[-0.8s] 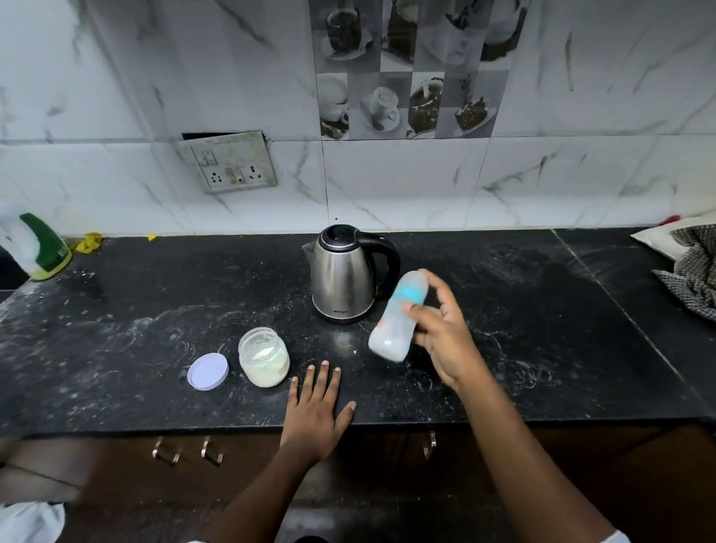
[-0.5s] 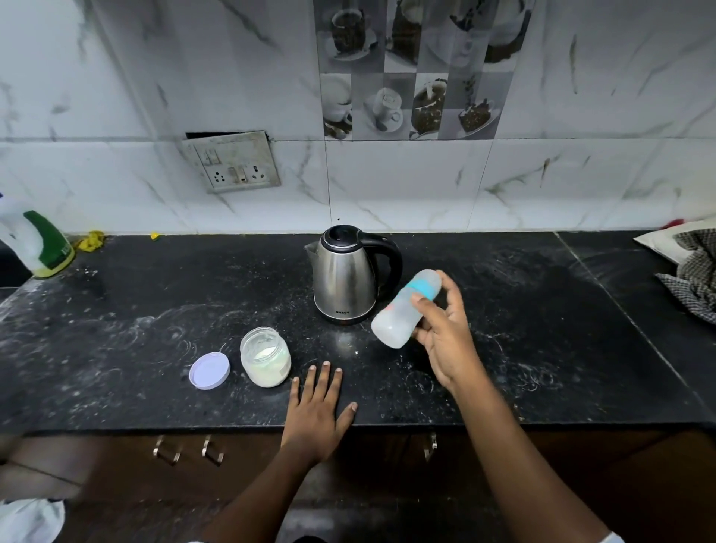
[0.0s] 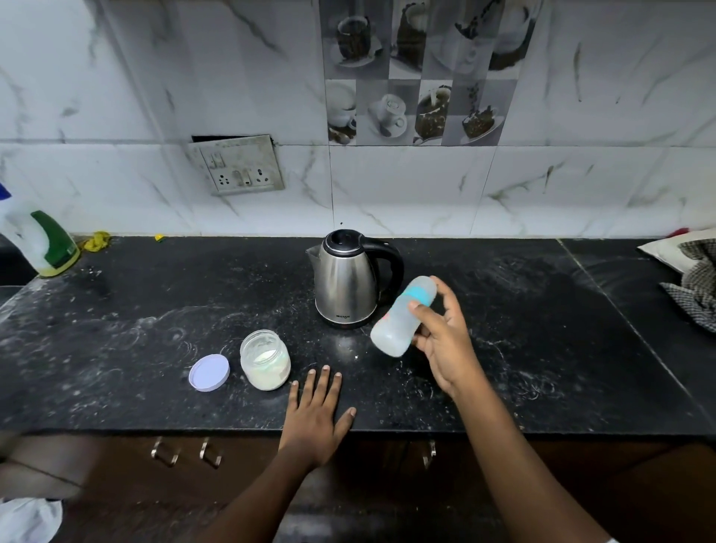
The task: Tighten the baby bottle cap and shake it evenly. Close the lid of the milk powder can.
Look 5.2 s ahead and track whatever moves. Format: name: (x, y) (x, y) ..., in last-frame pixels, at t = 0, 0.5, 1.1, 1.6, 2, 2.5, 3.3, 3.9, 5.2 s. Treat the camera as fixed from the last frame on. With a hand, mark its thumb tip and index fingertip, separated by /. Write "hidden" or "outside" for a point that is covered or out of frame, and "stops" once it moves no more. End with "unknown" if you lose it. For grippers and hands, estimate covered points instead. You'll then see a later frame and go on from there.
baby bottle with teal collar: (403, 317) (398, 327) (394, 353) stops
round lavender jar lid: (209, 373) (209, 373) (209, 373) (209, 373) (209, 373) (213, 365) (258, 340) (260, 345) (264, 344)
left hand: (350, 415)/(335, 387) (351, 414)/(336, 386) (351, 415)/(336, 386) (350, 405)/(336, 369) (305, 353)/(309, 324) (236, 370)/(211, 344) (270, 353)/(248, 344) (269, 365)/(256, 334) (266, 364)/(264, 327)
right hand: (408, 311)/(424, 281) (395, 331)/(434, 282) (384, 365)/(415, 317) (384, 362)/(422, 322) (347, 362)/(357, 329) (259, 390)/(289, 322) (243, 379)/(272, 334) (253, 377)/(269, 333) (238, 380)/(273, 331)

